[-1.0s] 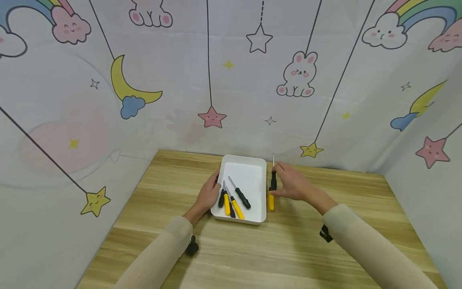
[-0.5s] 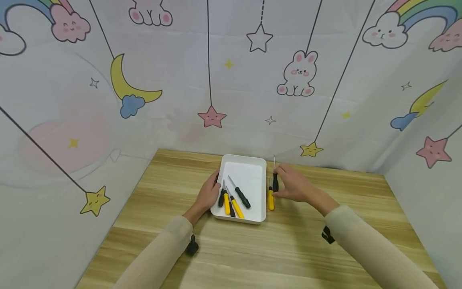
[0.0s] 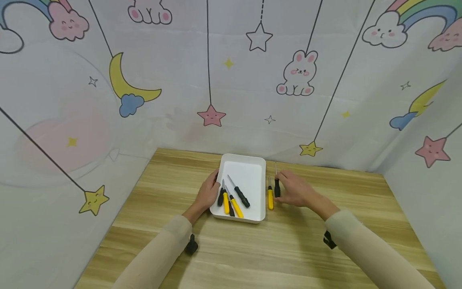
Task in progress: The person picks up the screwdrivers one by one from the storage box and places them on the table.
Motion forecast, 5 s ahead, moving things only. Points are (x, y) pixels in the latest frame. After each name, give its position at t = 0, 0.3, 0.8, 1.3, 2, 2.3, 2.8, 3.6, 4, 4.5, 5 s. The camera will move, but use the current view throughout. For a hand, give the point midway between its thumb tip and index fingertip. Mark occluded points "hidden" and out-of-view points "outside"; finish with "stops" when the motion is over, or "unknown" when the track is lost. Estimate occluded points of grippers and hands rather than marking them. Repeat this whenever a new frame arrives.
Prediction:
small black screwdriver: (277, 183) (278, 186) (277, 190) (278, 192) (280, 194) stops
right hand: (270, 189) (271, 191) (270, 194) (271, 196) (272, 198) (271, 199) (272, 198) (272, 198) (274, 196) (273, 187) (268, 184)

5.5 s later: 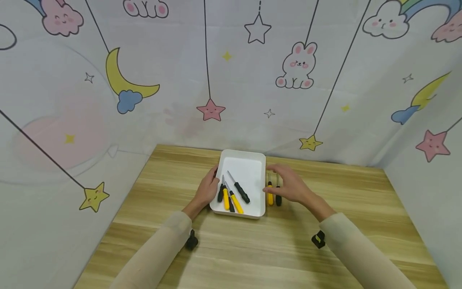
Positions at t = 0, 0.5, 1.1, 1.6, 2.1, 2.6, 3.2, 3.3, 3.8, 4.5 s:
right hand: (260, 178) (256, 178) (251, 181) (246, 183) (244, 185) (241, 187) (237, 189) (237, 190) (235, 192) (234, 194)

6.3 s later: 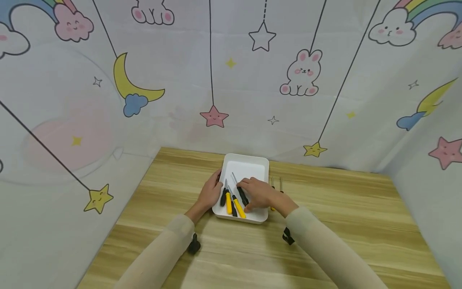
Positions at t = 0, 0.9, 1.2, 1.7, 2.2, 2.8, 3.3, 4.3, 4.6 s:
large black screwdriver: (241, 192) (245, 189) (246, 188) (249, 187) (251, 188) (257, 185) (262, 185) (269, 183) (271, 183)
right hand: (236, 197) (239, 193) (240, 193) (242, 192) (245, 193) (251, 189) (255, 189) (262, 187) (265, 187)

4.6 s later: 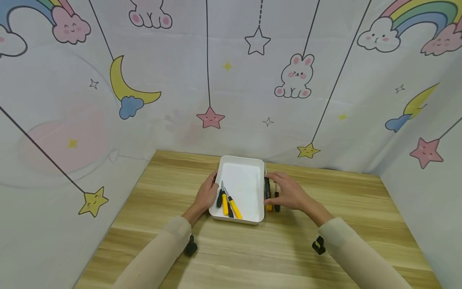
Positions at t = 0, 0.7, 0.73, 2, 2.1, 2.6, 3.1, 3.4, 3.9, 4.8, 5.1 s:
large black screwdriver: (267, 184) (269, 183) (270, 183) (279, 189) (278, 188) (278, 193) (277, 196) (277, 197) (280, 198) (284, 197) (286, 197)
right hand: (260, 187) (266, 188) (266, 188) (275, 192) (275, 193) (277, 195) (277, 198) stops

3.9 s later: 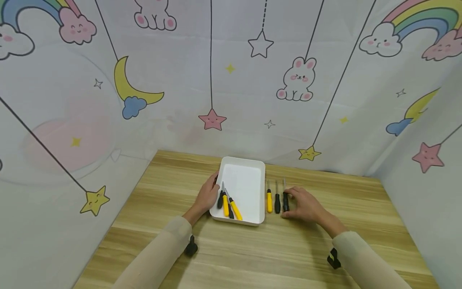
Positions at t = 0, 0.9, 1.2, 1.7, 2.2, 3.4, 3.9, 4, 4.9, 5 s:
right hand: (278, 201) (279, 202) (279, 201) (280, 195) (273, 187) (257, 187) (250, 190) (249, 190) (240, 196) (239, 197)

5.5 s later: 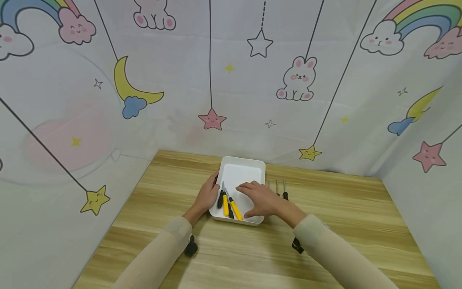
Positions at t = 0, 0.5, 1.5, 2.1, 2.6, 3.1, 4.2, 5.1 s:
right hand: (236, 201) (234, 205) stops

